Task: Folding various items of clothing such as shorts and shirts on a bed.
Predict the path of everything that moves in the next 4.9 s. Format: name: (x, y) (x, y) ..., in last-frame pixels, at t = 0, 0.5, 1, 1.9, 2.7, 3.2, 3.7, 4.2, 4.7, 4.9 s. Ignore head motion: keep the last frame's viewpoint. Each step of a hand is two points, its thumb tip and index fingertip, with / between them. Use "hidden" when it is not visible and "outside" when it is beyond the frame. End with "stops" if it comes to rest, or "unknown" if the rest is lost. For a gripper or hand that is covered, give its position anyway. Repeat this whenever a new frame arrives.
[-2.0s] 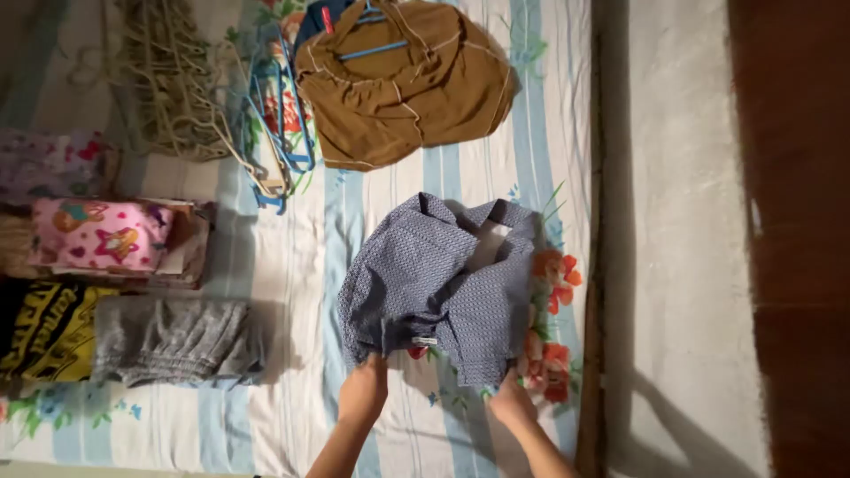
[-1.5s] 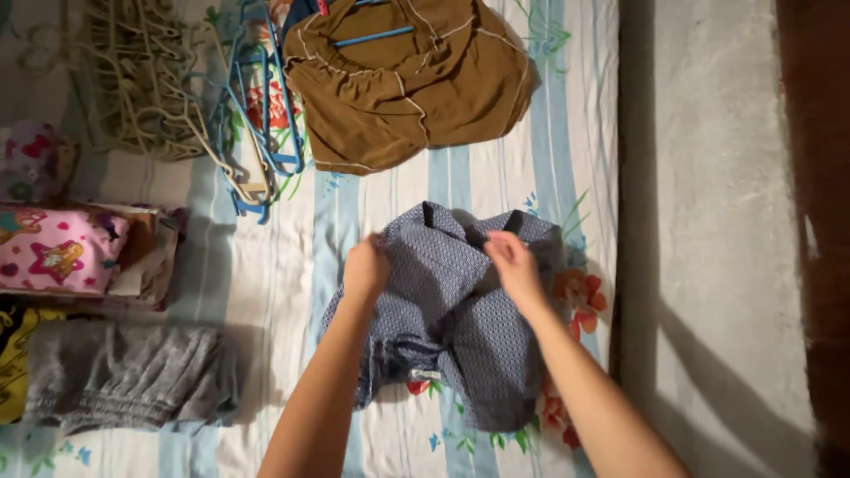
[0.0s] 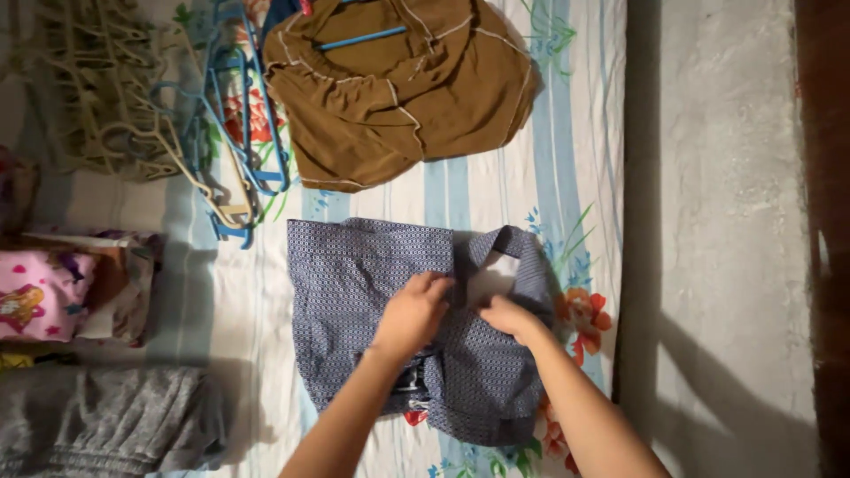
blue patterned shorts: (425, 329) (428, 332) (432, 327) (441, 316) stops
left hand: (442, 302)/(450, 280) (453, 304)/(426, 251) (448, 283)/(462, 247) (386, 345)/(356, 335) (417, 363)/(409, 360) (438, 378)/(444, 371) (423, 381)/(440, 363) (440, 376)/(445, 366) (437, 375)/(443, 365) (436, 384)/(439, 354)
right hand: (478, 312)/(485, 311) (461, 258)/(467, 243) (523, 286)/(502, 266) (457, 409)/(449, 388) (470, 407)/(448, 387) (465, 380)/(470, 378) (466, 372)/(467, 367) (467, 372)/(474, 367) (471, 363)/(477, 359) (478, 354)/(482, 347)

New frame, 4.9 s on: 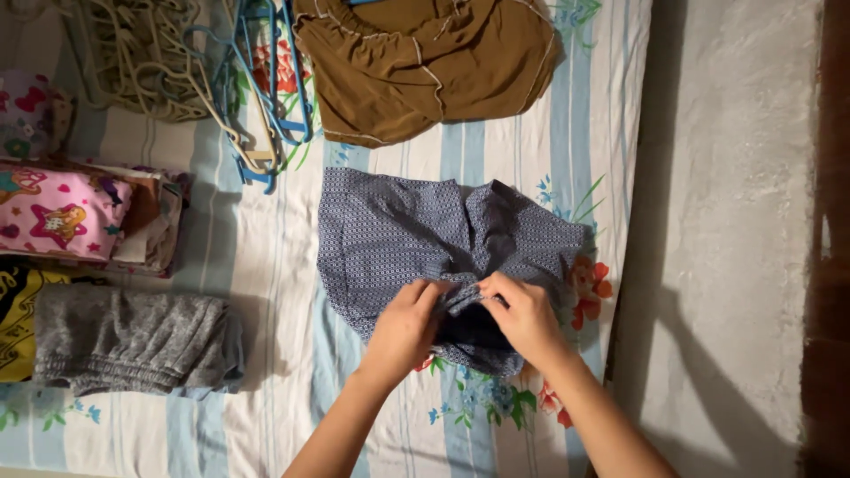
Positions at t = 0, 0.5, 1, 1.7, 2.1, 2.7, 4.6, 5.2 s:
blue patterned shorts: (449, 263) (442, 271) (471, 272) (446, 346) (435, 281) (433, 288) (464, 310) (490, 253)
left hand: (445, 318)/(449, 290) (329, 332)/(344, 304) (300, 291)/(294, 254) (347, 216)/(308, 217) (418, 359)/(414, 297) (366, 306)/(369, 284) (371, 312)/(383, 307) (411, 251)/(395, 254)
right hand: (485, 296)/(489, 290) (536, 346)/(522, 304) (634, 353)/(660, 314) (575, 261)/(587, 237) (459, 330)/(472, 288) (522, 307)/(554, 285) unknown

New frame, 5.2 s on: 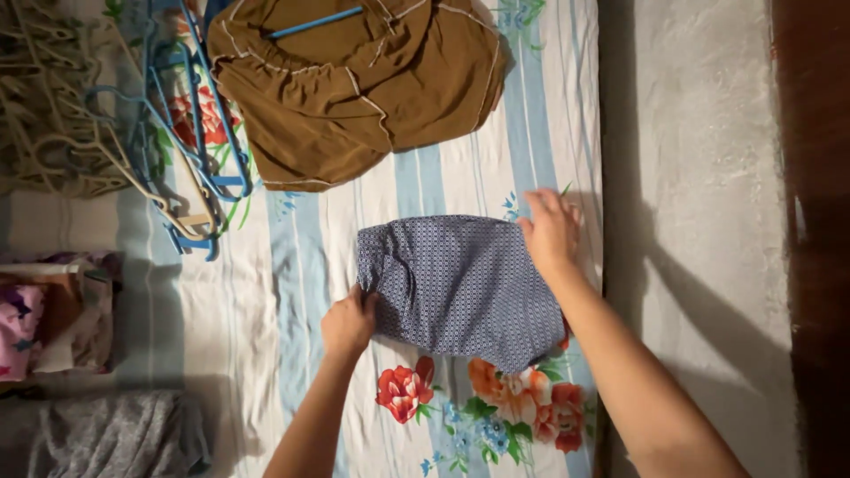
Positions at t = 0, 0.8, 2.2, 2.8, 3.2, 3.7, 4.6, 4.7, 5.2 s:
blue patterned shorts: (458, 289) (457, 278) (486, 305) (469, 319) (319, 399) outside outside outside (151, 457)
folded gray shorts stack: (100, 436) (100, 436) (100, 436) (100, 436) (100, 436) (100, 436) (207, 434) (269, 400) (316, 361)
left hand: (377, 293)/(362, 297) (384, 288)/(353, 283) (490, 310)/(487, 271) (443, 321)/(408, 300) (345, 367)/(355, 347) outside (182, 463)/(204, 426) (228, 438)/(244, 399) (299, 378)/(243, 416)
right hand: (517, 223)/(517, 202) (466, 292)/(473, 258) (500, 327)/(513, 303) (495, 315)/(500, 295) (416, 336)/(427, 300) (224, 364)/(213, 331) (250, 407)/(257, 377) (307, 373)/(315, 340) (348, 341)/(376, 294)

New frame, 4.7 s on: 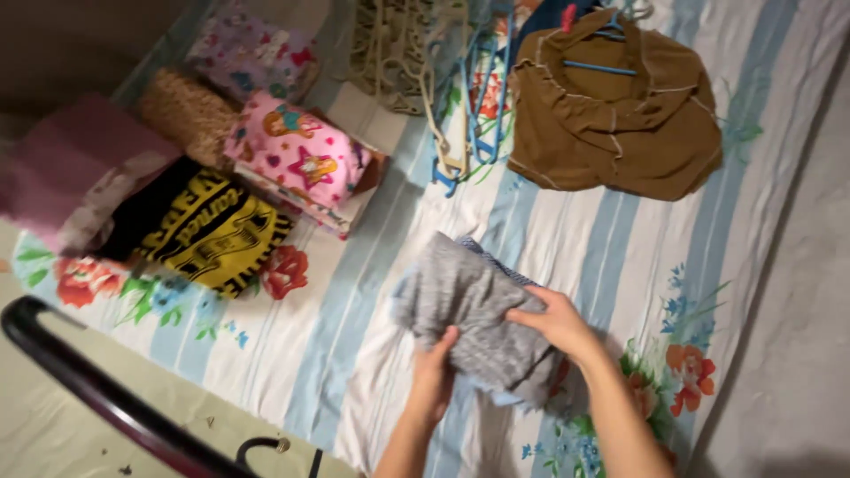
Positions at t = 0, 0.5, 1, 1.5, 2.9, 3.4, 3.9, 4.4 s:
blue patterned shorts: (491, 260) (431, 307) (415, 266) (362, 238) (384, 256) stops
folded gray shorts stack: (478, 319) (490, 312) (366, 293) (327, 278) (313, 274) stops
olive brown shorts with white seams: (615, 113) (615, 113) (615, 113) (615, 113) (622, 109) (574, 276) (608, 307) (594, 335)
blue plastic hanger: (600, 60) (600, 60) (600, 60) (600, 60) (600, 60) (549, 221) (584, 292) (568, 343)
red clothespin: (568, 19) (568, 19) (568, 19) (568, 19) (568, 19) (505, 196) (559, 238) (575, 294)
left hand: (450, 329)/(445, 309) (474, 318)/(400, 328) (349, 305)/(308, 301) (303, 286)/(265, 290) (489, 239)/(487, 235) (474, 245)/(470, 239) (490, 268)/(494, 273) (503, 293)/(509, 291)
right hand: (505, 315)/(510, 294) (521, 309)/(544, 286) (408, 289)/(428, 260) (361, 272)/(390, 245) (578, 197)/(571, 193) (519, 402)/(516, 405) (616, 271)/(638, 246) (593, 292)/(586, 278)

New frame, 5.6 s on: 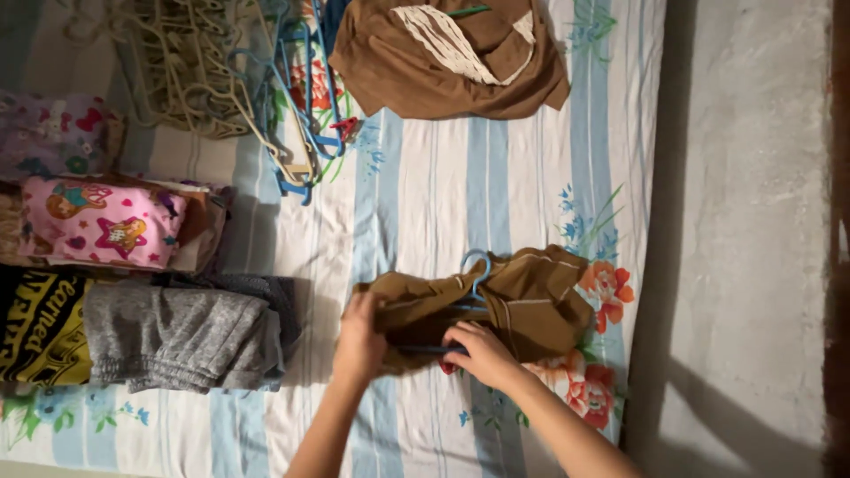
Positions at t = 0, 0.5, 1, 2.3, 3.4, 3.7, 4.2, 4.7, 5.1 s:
olive brown shorts with white seams: (478, 312) (449, 317) (456, 327) (454, 315) (551, 282) (517, 397) (537, 451) (498, 407) (480, 429)
blue plastic hanger: (458, 319) (479, 281) (499, 224) (305, 110) stops
left hand: (375, 332)/(386, 300) (330, 303)/(335, 297) (428, 307)/(434, 301) (405, 332)/(385, 311) (367, 324)/(378, 299) (365, 326)/(366, 321) (538, 402)/(552, 370) (490, 297)/(494, 281) (532, 297)/(548, 290)
right hand: (449, 355)/(449, 346) (509, 309)/(497, 306) (536, 262)/(516, 264) (475, 324)/(504, 305) (722, 269)/(734, 240) (618, 345)/(612, 310) (591, 399)/(614, 360) outside/(586, 453) outside/(566, 467)

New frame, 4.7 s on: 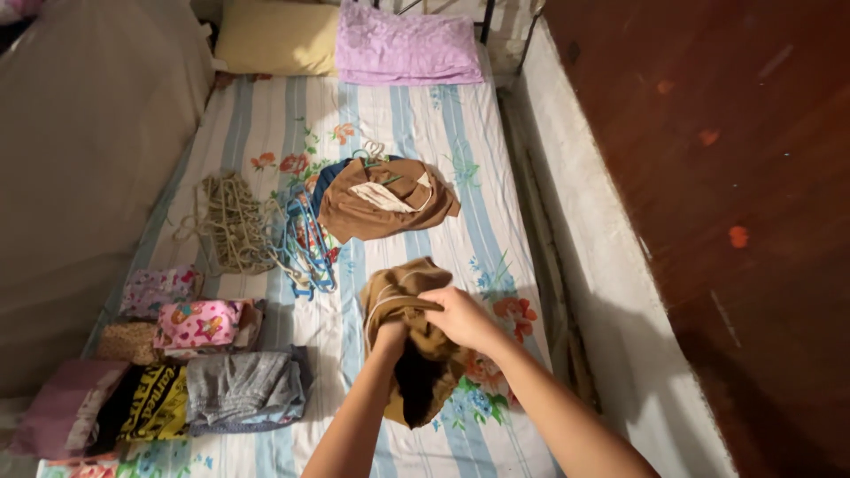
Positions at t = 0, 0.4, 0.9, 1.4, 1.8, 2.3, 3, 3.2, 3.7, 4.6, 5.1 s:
olive brown shorts with white seams: (412, 339) (398, 340) (447, 326) (390, 303) (371, 310) (398, 293) (463, 316) (458, 343) (402, 371) (425, 311) (419, 372)
left hand: (413, 304)/(416, 298) (425, 290)/(437, 289) (426, 294)/(451, 293) (405, 256)/(427, 251) (393, 265)/(405, 266) (342, 281)/(363, 263) (387, 329)/(396, 317) (430, 344)/(432, 324) (425, 317)/(436, 304) (388, 314)/(356, 280) (470, 320)/(466, 294)
right hand: (424, 316)/(417, 306) (416, 309)/(413, 315) (491, 233)/(477, 248) (462, 315)/(454, 320) (452, 325)/(450, 331) (442, 330)/(427, 326) (453, 297)/(427, 296) (425, 346)/(398, 336) (446, 310)/(422, 317) (465, 286)/(460, 268) (487, 299)/(496, 286)

